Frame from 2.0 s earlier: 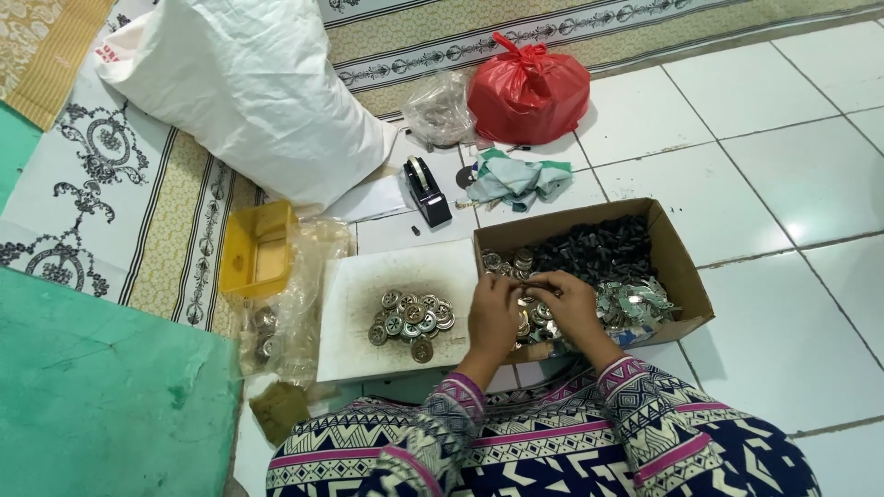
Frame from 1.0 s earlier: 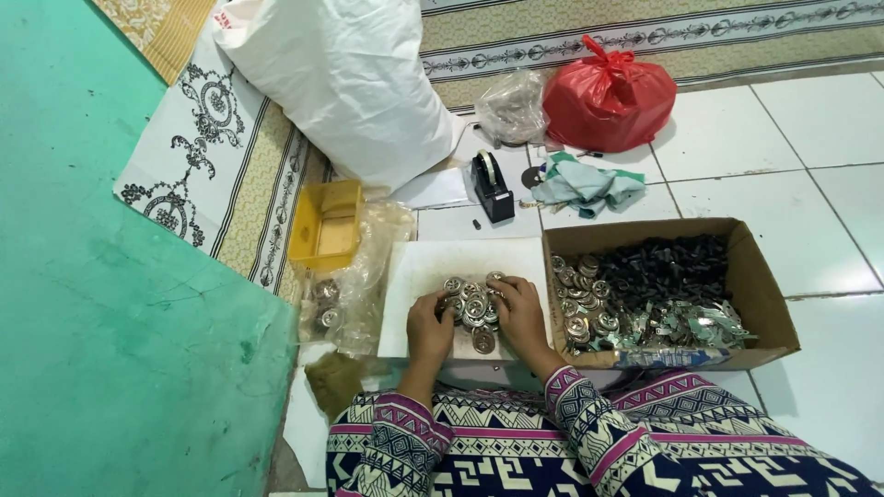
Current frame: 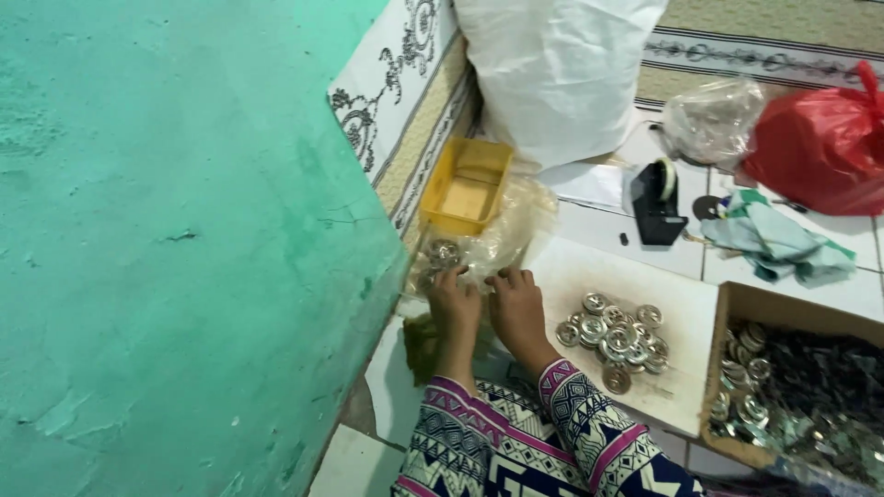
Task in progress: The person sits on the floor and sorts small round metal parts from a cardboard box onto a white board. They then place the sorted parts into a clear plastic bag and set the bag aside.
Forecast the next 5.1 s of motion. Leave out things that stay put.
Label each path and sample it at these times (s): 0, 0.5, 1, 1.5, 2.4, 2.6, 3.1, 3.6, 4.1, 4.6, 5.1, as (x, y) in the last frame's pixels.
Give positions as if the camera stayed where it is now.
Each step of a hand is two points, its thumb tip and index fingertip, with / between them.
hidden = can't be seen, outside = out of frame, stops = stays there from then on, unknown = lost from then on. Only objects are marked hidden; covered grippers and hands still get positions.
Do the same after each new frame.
small clear plastic bag: hidden (492, 257) (490, 264) (583, 304) (679, 410) (662, 415) (643, 414) (630, 384) (634, 382) (561, 324) (600, 342)
left hand: (471, 285)/(464, 269) (481, 282)/(484, 271) (461, 263)/(460, 256) (577, 307)/(566, 272) (712, 438)/(683, 391) (676, 428)/(658, 420) (615, 403)/(615, 387) (617, 408)/(614, 389) (641, 417)/(640, 381) (542, 335)/(555, 316) (579, 355)/(592, 339)
right hand: (494, 294)/(488, 285) (487, 279)/(492, 275) (512, 276)/(506, 268) (564, 382)/(568, 366) (718, 410)/(684, 403) (675, 417)/(656, 417) (637, 446)/(650, 442) (645, 411)/(660, 373) (638, 371)/(671, 322) (603, 339)/(610, 311) (624, 354)/(607, 323)

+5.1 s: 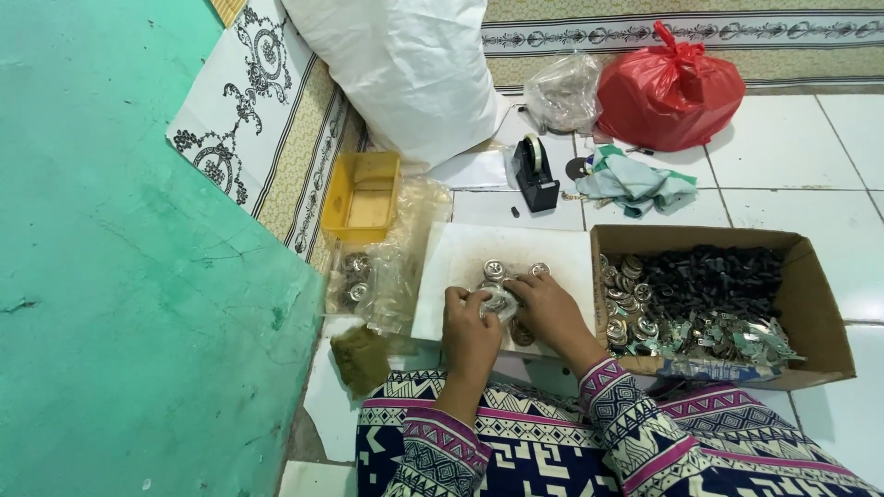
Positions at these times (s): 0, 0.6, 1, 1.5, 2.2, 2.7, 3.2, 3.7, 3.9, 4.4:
left hand: (481, 319)/(488, 302) (481, 312)/(483, 297) (493, 314)/(488, 296) (486, 308)/(479, 286) (485, 309)/(483, 281) (468, 305)/(457, 277) (477, 308)/(461, 281) (483, 307)/(472, 283) stops
right hand: (524, 309)/(505, 286) (535, 287)/(526, 274) (532, 273)/(537, 255) (494, 295)/(484, 279) (503, 291)/(496, 267) (503, 290)/(504, 270) (522, 327)/(527, 288) (528, 312)/(528, 293) (536, 301)/(537, 289) (524, 294)/(518, 277)

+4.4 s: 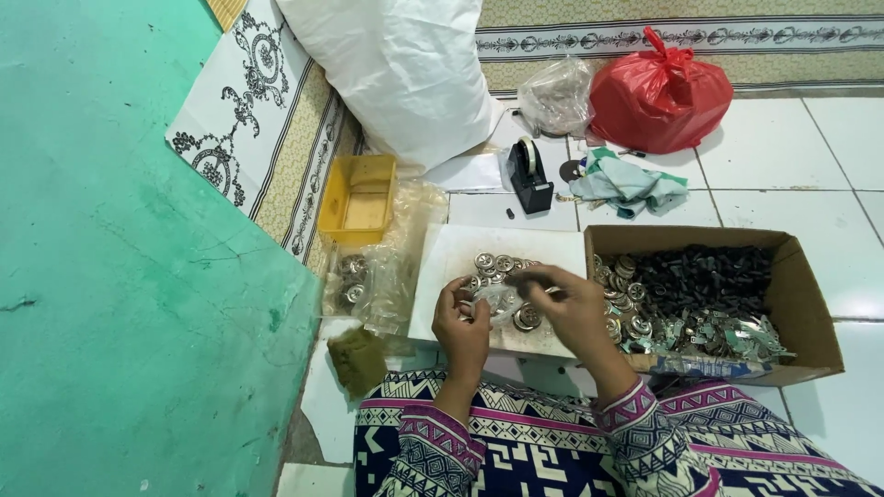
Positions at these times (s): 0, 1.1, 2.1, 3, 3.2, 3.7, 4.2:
small clear plastic bag: (496, 302) (493, 301) (488, 296) (493, 302) (488, 301) (492, 299) (475, 298)
left hand: (478, 304)/(466, 281) (468, 299)/(459, 282) (477, 303)/(458, 279) (493, 297)/(478, 277) (484, 295)/(471, 278) (488, 295)/(478, 278) (458, 298)/(445, 283)
right hand: (520, 291)/(514, 274) (513, 289)/(509, 272) (517, 320)/(516, 293) (500, 271)/(510, 257) (491, 289)/(488, 280) (500, 287)/(499, 284) (512, 289)/(523, 262)

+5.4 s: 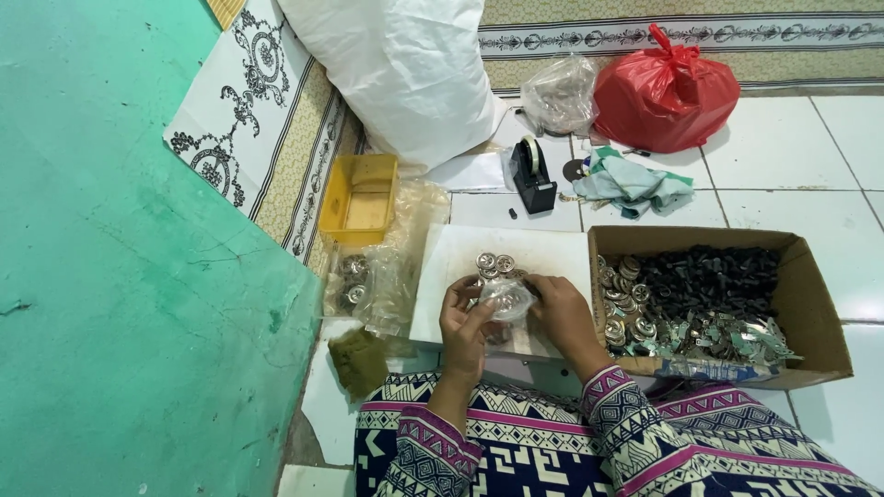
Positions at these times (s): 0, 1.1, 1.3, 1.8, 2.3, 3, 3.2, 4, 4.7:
small clear plastic bag: (504, 304) (491, 308) (497, 305) (491, 301) (423, 292) (484, 298) (485, 304) (489, 303) (478, 308)
bunch of round metal parts: (503, 290) (496, 297) (501, 294) (492, 298) (490, 282) (504, 295) (505, 294) (524, 284) (483, 312)
left hand: (494, 298)/(476, 277) (482, 296)/(470, 277) (486, 296)/(471, 276) (483, 303)/(463, 282) (420, 302)/(397, 298) (472, 294)/(453, 282) (472, 293)/(457, 283) (474, 289)/(459, 278) (463, 288)/(456, 279)
right hand: (531, 300)/(529, 280) (502, 298)/(492, 277) (514, 287)/(512, 258) (506, 277)/(504, 263) (457, 319)/(450, 297) (508, 307)/(508, 295) (514, 308)/(507, 287) (522, 273)/(522, 263) (485, 290)/(471, 282)

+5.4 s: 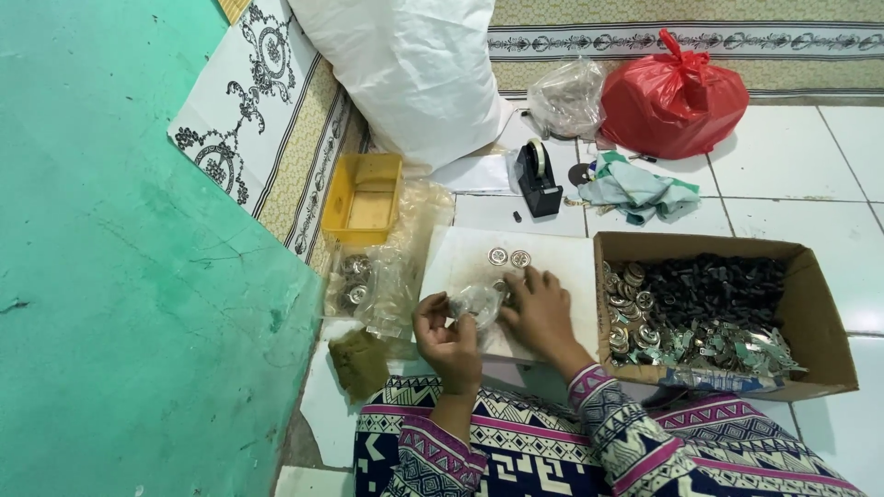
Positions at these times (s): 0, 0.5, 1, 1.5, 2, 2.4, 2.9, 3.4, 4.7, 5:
small clear plastic bag: (477, 304) (486, 301) (497, 306) (499, 306) (499, 305) (496, 306) (494, 310) (495, 308) (436, 300) (464, 300)
bunch of round metal parts: (483, 304) (489, 309) (501, 315) (504, 316) (501, 319) (506, 315) (497, 316) (499, 319) (444, 319) (469, 330)
left hand: (469, 320)/(442, 298) (479, 309)/(454, 291) (487, 308)/(463, 285) (488, 304)/(469, 282) (486, 308)/(466, 281) (485, 304)/(465, 280) (486, 302)/(465, 278) (488, 301)/(464, 281) (420, 294)/(404, 277) (446, 293)/(429, 272)
right hand: (498, 312)/(504, 277) (515, 308)/(509, 283) (537, 322)/(525, 307) (532, 328)/(528, 301) (536, 321)/(539, 293) (504, 294)/(515, 271) (510, 304)/(488, 275) (505, 299)/(499, 270) (458, 323)/(450, 313) (500, 313)/(490, 302)

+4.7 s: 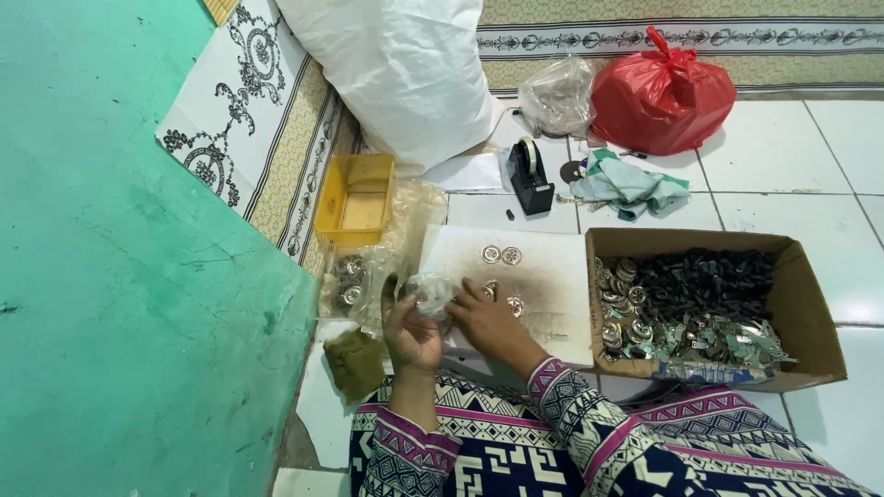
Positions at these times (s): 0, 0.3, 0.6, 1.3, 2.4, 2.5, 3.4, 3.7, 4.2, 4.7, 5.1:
small clear plastic bag: (431, 298) (459, 298) (476, 302) (471, 305) (483, 298) (483, 297) (481, 294) (482, 295) (487, 300) (496, 298) (534, 311)
bunch of round metal parts: (439, 318) (464, 327) (476, 328) (476, 326) (485, 316) (486, 316) (486, 311) (487, 313) (492, 319) (497, 319) (533, 331)
round metal disc: (490, 254) (490, 254) (490, 254) (490, 254) (490, 254) (490, 254) (490, 254) (489, 252) (496, 282) hidden hidden
round metal disc: (511, 255) (511, 255) (511, 255) (511, 255) (511, 255) (511, 255) (497, 239) (492, 247) (501, 279) hidden hidden
left hand: (415, 293)/(399, 276) (441, 292)/(423, 271) (460, 293)/(444, 269) (455, 290)/(436, 268) (472, 301)/(453, 283) (473, 301)/(454, 286) (468, 300)/(456, 290) (469, 298)/(457, 289) (473, 296)/(465, 289) (475, 297)/(469, 298) (501, 295)/(500, 313)
right hand: (454, 322)/(446, 311) (496, 311)/(485, 300) (499, 312)/(501, 285) (475, 290)/(468, 262) (513, 323)/(510, 297) (514, 321)/(506, 293) (491, 259)/(491, 227) (493, 266)/(488, 241) (487, 296)/(488, 258) (515, 298)/(512, 270) (571, 280)/(553, 285)

